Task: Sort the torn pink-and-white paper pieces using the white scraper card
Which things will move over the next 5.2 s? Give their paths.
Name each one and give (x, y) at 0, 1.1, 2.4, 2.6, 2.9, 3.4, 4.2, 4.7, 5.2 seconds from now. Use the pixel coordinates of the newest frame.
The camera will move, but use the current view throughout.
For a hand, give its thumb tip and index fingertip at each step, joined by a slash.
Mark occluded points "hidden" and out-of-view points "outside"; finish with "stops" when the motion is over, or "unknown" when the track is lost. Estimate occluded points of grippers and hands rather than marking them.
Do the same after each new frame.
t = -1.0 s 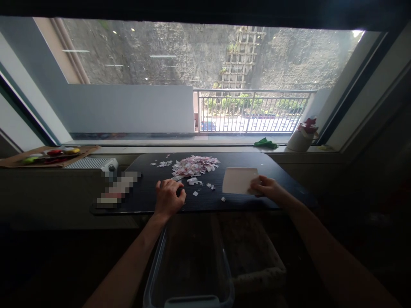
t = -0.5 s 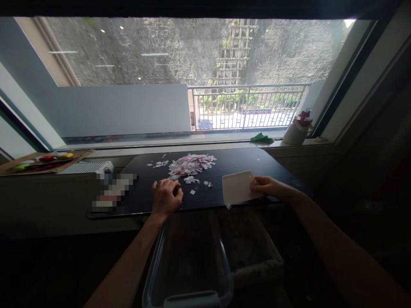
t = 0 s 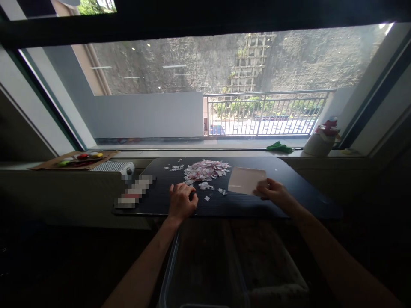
white scraper card: (247, 181) (248, 183) (240, 189) (235, 185) (253, 184) (267, 189) (259, 196) (255, 197) (253, 193)
small torn paper piece: hidden (240, 200) (240, 200) (240, 200) (240, 200) (240, 200) (243, 210) hidden hidden
right hand: (255, 188)/(257, 185) (256, 188)/(260, 187) (250, 193)/(253, 192) (246, 189)/(248, 189) (262, 188)/(263, 186) (279, 193)/(277, 188) (271, 202)/(271, 199) (266, 202)/(267, 199) (264, 199)/(264, 196)

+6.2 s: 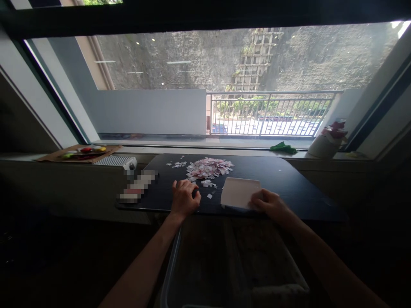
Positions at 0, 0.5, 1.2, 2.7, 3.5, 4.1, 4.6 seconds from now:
white scraper card: (240, 193) (241, 196) (265, 195) (265, 198) (240, 180) (224, 184) (242, 179)
square torn paper piece: (209, 196) (209, 196) (209, 196) (209, 196) (209, 196) (211, 198) (233, 197)
right hand: (250, 200)/(252, 199) (252, 202)/(252, 199) (277, 200)/(277, 198) (278, 201)/(275, 201) (251, 182)/(250, 181) (237, 187)/(237, 185) (253, 183)/(253, 181)

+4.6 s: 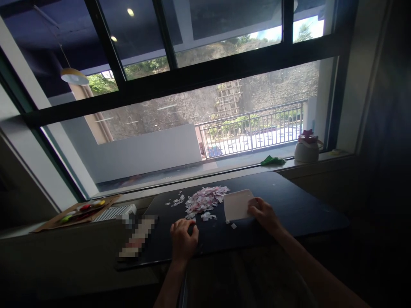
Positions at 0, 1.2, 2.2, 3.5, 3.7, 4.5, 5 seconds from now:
white scraper card: (238, 204) (253, 212) (258, 221) (226, 217) (226, 223) stops
right hand: (249, 206)/(248, 204) (267, 214)/(265, 211) (273, 218)/(268, 215) (236, 220)/(237, 218) (237, 223)/(238, 222) stops

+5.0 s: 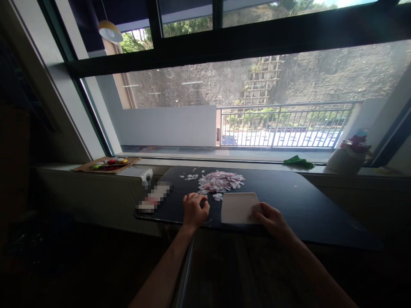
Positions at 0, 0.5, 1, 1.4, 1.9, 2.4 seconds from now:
white scraper card: (240, 208) (236, 208) (235, 210) (236, 210) (237, 208) (240, 190)
right hand: (251, 212)/(250, 210) (248, 212)/(248, 212) (247, 212)/(246, 213) (248, 212)/(247, 213) (248, 212)/(247, 212) (248, 196)/(249, 195)

